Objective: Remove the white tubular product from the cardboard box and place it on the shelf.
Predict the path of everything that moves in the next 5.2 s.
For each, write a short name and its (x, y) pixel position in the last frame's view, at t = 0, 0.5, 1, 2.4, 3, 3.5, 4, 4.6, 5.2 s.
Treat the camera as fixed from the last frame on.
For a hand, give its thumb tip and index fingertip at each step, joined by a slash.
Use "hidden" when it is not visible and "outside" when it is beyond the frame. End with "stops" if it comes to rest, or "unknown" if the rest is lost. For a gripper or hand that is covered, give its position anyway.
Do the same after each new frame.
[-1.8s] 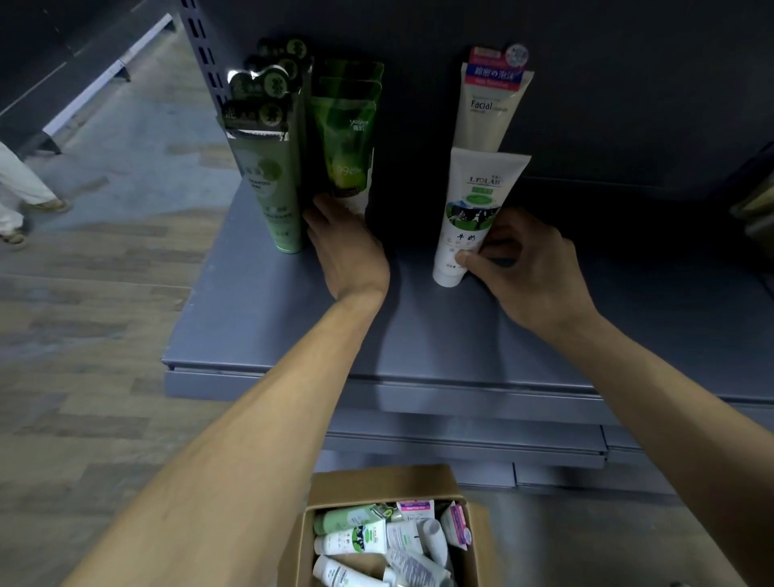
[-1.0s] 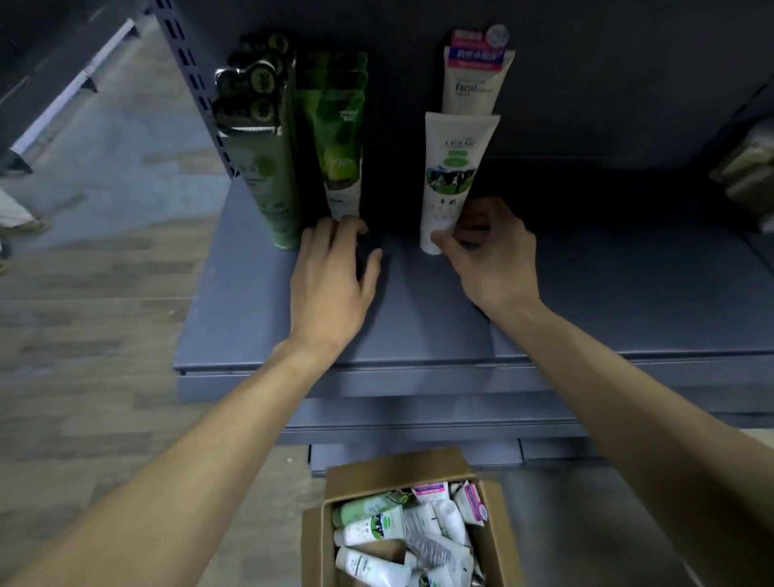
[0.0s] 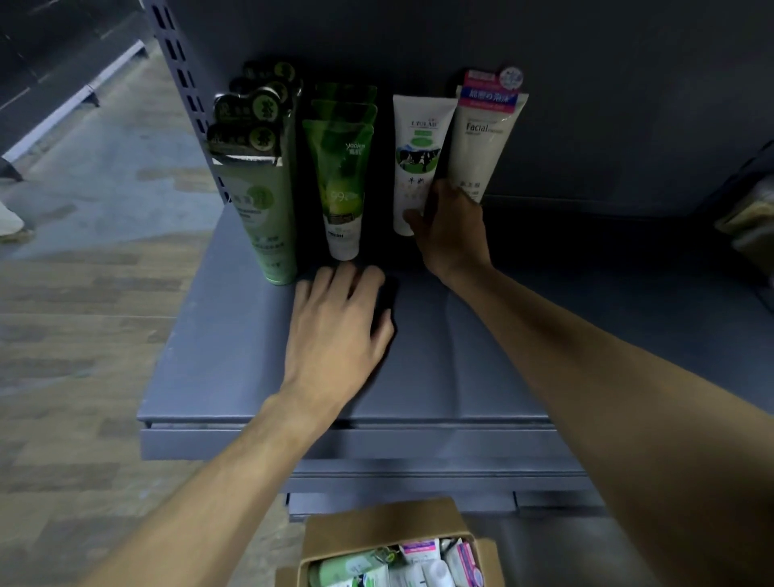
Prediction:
white tube with green cow label: (417, 162) (407, 145) (403, 145) (426, 157) stops
white tube with green cow label: (365, 580) (365, 580) (365, 580) (365, 580) (365, 580) (365, 580) (365, 580) outside outside
white tube with green cow label: (406, 577) (406, 577) (406, 577) (406, 577) (406, 577) (406, 577) (406, 577) (406, 577) outside
left hand: (377, 310)/(369, 284) (378, 312)/(371, 285) (379, 311)/(370, 288) (379, 310)/(370, 290) (440, 518)/(438, 482) outside outside/(347, 584) outside outside
right hand: (410, 210)/(427, 199) (403, 191)/(419, 177) (405, 192)/(415, 182) (448, 231)/(477, 202) (481, 456)/(495, 416) outside outside outside/(420, 579) outside

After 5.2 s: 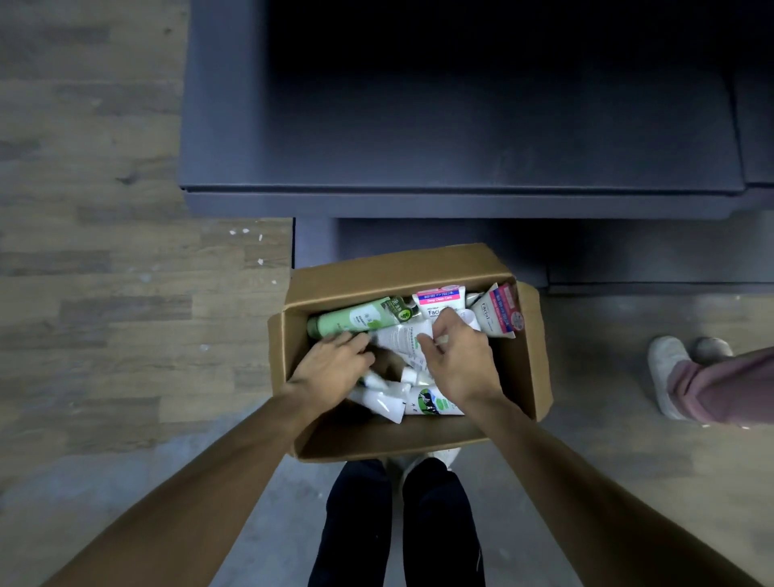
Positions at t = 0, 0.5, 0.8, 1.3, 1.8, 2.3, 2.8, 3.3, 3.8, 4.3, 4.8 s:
white tube with green cow label: (376, 381) (377, 373) (354, 363) (341, 327) hidden hidden hidden hidden hidden hidden hidden
white tube with green cow label: (408, 338) (404, 340) (391, 329) (432, 317) hidden hidden hidden hidden hidden hidden hidden
left hand: (354, 370)/(366, 357) (363, 376)/(370, 348) (345, 372)/(350, 342) (350, 346)/(345, 319) (476, 202)/(452, 107) unknown
right hand: (425, 334)/(439, 339) (425, 363)/(421, 341) (401, 345)/(400, 325) (435, 326)/(437, 304) outside unknown

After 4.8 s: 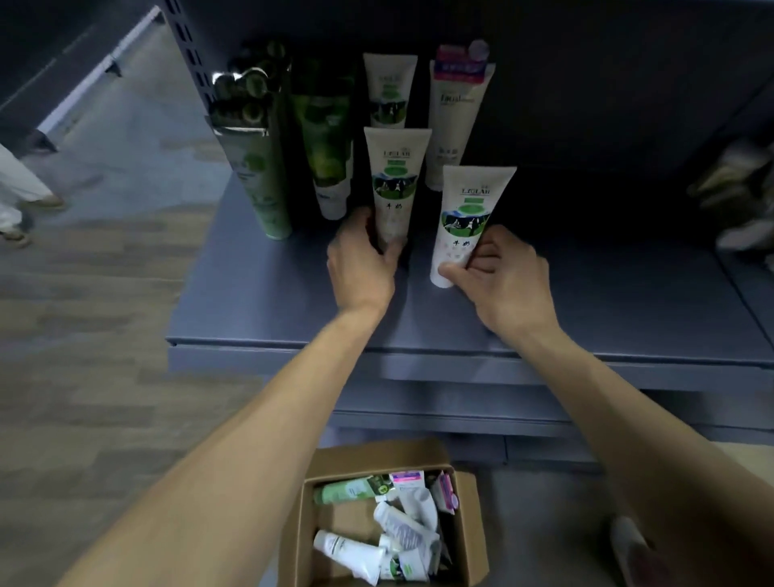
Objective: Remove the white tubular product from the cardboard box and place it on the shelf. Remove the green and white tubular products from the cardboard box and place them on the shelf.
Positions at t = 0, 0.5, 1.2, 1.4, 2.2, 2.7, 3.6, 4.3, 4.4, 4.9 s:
white tube with green cow label: (394, 185) (394, 141) (389, 124) (390, 125) (375, 96) (375, 96) (375, 96) (375, 96) hidden hidden
white tube with green cow label: (466, 221) (451, 189) (447, 169) (447, 170) (415, 168) (392, 158) stops
left hand: (401, 237)/(380, 223) (395, 197)/(376, 183) (386, 182)/(365, 161) (387, 182)/(364, 158) (361, 251)/(344, 228) (353, 242)/(337, 236) (352, 240)/(333, 235) (360, 446)/(360, 416) (362, 468)/(362, 439) (369, 516)/(367, 493)
right hand: (442, 267)/(463, 248) (432, 232)/(451, 212) (430, 213)/(446, 193) (430, 214)/(446, 194) (401, 213)/(423, 197) (380, 202)/(401, 185) (384, 231)/(421, 206) (419, 446)/(441, 429) (430, 470)/(451, 455) (432, 511)/(443, 493)

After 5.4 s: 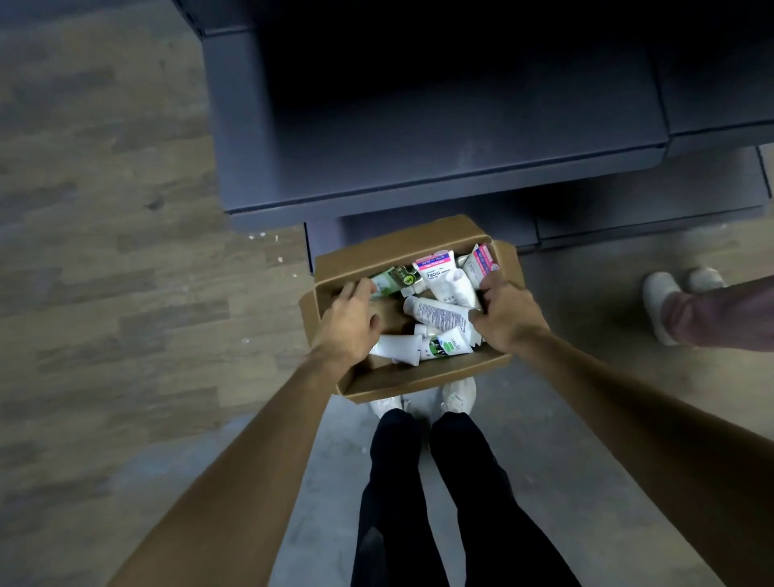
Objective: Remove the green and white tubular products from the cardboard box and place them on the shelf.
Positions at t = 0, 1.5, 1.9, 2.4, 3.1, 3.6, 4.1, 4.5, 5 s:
light green tube with dark tag: (386, 283) (392, 320) (391, 313) (371, 284) (323, 143) hidden hidden hidden hidden
white facial cleanser tube with pink and blue tag: (438, 315) (418, 306) (413, 296) (424, 274) (448, 112) hidden hidden hidden outside
left hand: (374, 315)/(375, 292) (372, 319)/(380, 313) (379, 318)/(381, 301) (372, 295)/(374, 283) (325, 177)/(328, 135) unknown
right hand: (470, 312)/(481, 288) (433, 307)/(424, 298) (421, 301)/(417, 284) (433, 272)/(431, 258) (488, 73)/(482, 35) unknown

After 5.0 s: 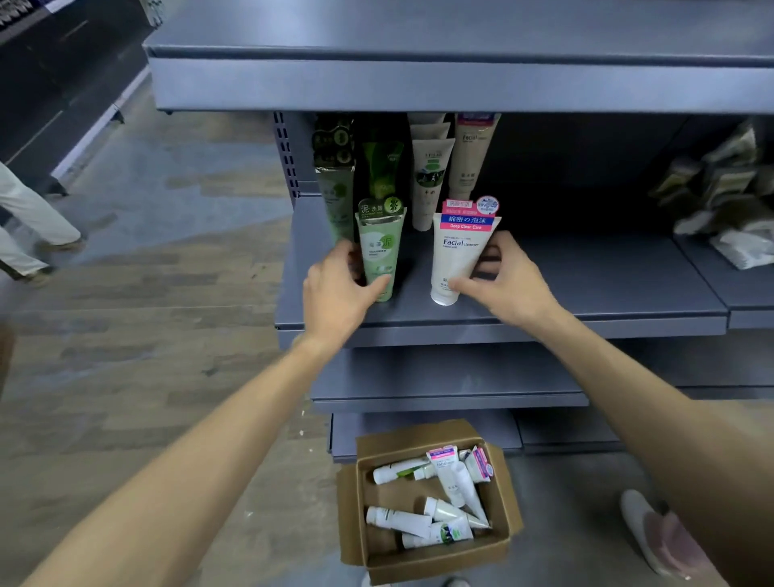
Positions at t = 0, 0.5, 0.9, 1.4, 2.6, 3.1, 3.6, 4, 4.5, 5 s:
light green tube with dark tag: (381, 248) (342, 225) (339, 217) stops
white facial cleanser tube with pink and blue tag: (460, 251) (450, 246) (446, 240) (443, 236) (465, 219) (493, 180) (487, 165) stops
left hand: (391, 279)/(364, 263) (350, 256)/(325, 248) (348, 248)/(321, 242) (348, 245)/(321, 237) (435, 265)/(421, 245) (455, 235)/(432, 228) stops
right hand: (451, 283)/(473, 250) (437, 276)/(465, 260) (437, 270)/(461, 256) (435, 266)/(460, 251) (449, 250)/(470, 229) (474, 208)/(492, 187) (470, 192)/(486, 174) (469, 192)/(486, 174) (468, 193)/(486, 180) (470, 195)/(490, 180)

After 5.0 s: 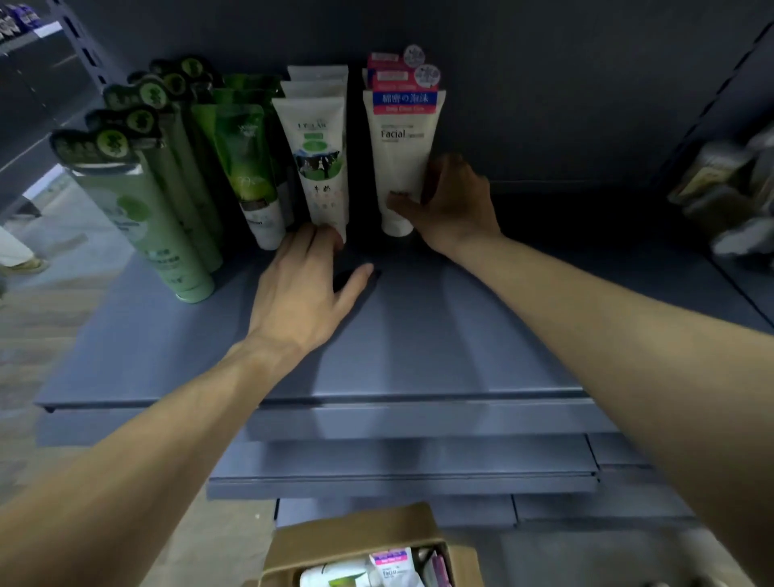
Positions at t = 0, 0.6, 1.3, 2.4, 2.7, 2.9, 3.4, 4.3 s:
white facial cleanser tube with pink and blue tag: (403, 150) (385, 178) hidden hidden hidden hidden hidden hidden
dark green aloe tube with white back and cap: (349, 568) (349, 568) (349, 568) (349, 568) (357, 569) (357, 574) outside outside
left hand: (367, 260)/(336, 248) (404, 518)/(402, 488) outside outside/(326, 574) outside/(328, 578) outside/(330, 586) outside outside
right hand: (391, 194)/(427, 174) (441, 465)/(457, 437) (402, 574)/(418, 553) outside/(408, 578) outside/(406, 570) outside/(407, 569) outside outside

